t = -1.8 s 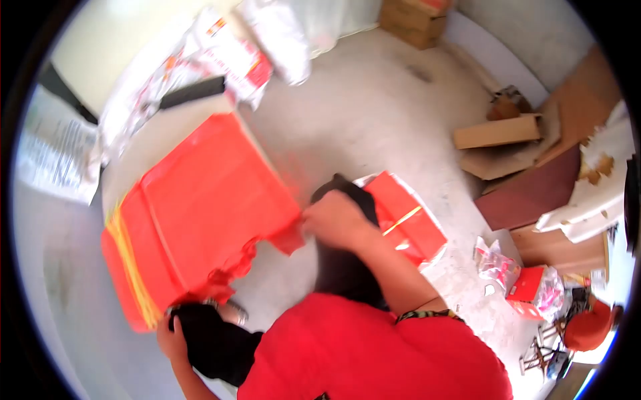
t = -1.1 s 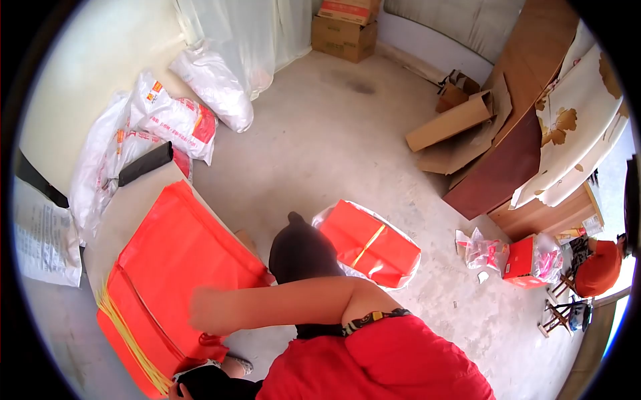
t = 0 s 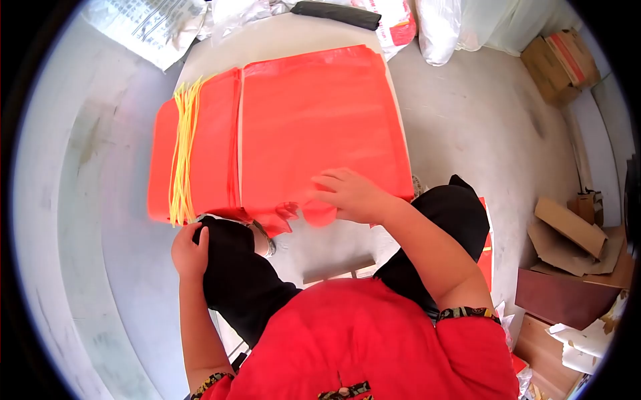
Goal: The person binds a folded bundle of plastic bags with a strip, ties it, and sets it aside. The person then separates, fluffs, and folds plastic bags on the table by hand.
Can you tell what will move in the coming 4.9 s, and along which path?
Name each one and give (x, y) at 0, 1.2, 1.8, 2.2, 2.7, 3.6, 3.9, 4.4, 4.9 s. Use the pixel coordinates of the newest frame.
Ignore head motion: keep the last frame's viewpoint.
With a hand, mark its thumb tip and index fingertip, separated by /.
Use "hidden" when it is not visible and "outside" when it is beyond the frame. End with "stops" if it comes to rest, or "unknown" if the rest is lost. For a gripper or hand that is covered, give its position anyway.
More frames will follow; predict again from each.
red plastic bag: (320, 135) (318, 133) (322, 129) (323, 132) (321, 130) (314, 136) (298, 158) (390, 215) (315, 130)
left hand: (204, 229)/(199, 226) (223, 245)/(211, 226) (302, 194)/(305, 186) (288, 198)/(275, 172) (299, 204)/(278, 164) (269, 190)/(282, 167) (215, 202)/(227, 181) (276, 275)/(285, 246) (258, 195)/(269, 186)
right hand: (330, 209)/(314, 195) (325, 177)/(321, 182) (329, 191)/(318, 169) (325, 188)/(314, 186) (327, 179)/(319, 176) (400, 135)/(388, 121) (381, 142)/(368, 132) (500, 144)/(496, 131) (290, 13)/outside

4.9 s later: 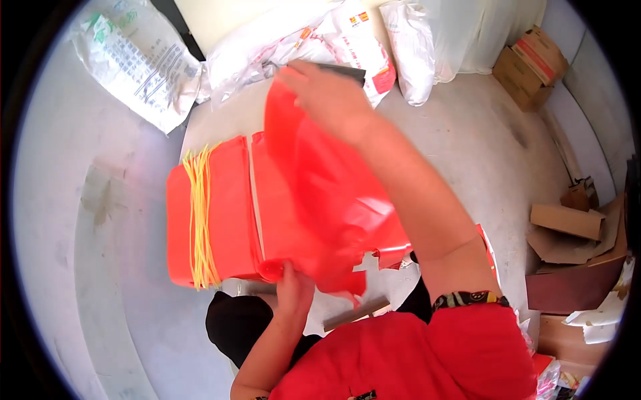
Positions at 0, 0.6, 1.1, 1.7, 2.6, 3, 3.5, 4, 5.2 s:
red plastic bag: (325, 195) (309, 217) (312, 220) (314, 197) (319, 203) (319, 206) (323, 207) (325, 207) (319, 202)
left hand: (284, 259)/(292, 250) (296, 263)/(312, 259) (298, 273)/(316, 271) (323, 241)/(345, 241) (334, 255)/(355, 256) (331, 250)/(356, 251) (368, 262)/(377, 258) (327, 278)/(334, 275) (279, 276)/(275, 267)
right hand: (305, 100)/(287, 77) (369, 218)/(373, 193) (361, 172)/(360, 162) (361, 151)/(359, 132) (349, 202)/(346, 183) (377, 220)/(380, 199) (380, 216)/(381, 198) (398, 269)/(393, 257) (344, 235)/(339, 216)

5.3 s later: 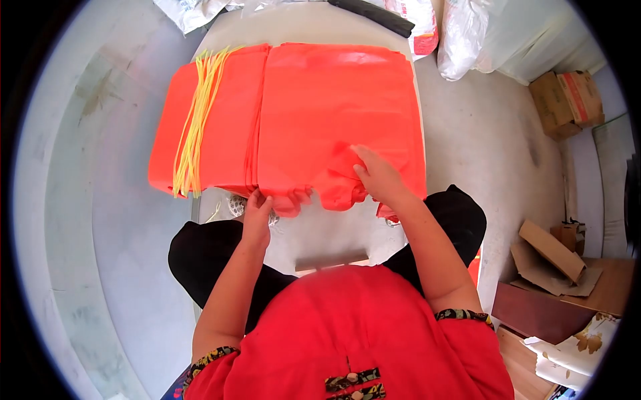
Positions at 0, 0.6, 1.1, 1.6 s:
left hand: (271, 196)/(268, 186) (269, 205)/(267, 197) (267, 212)/(270, 210) (257, 216)/(263, 215)
right hand: (357, 167)/(355, 148) (355, 165)/(353, 149) (321, 205)/(311, 192) (279, 248)/(268, 219)

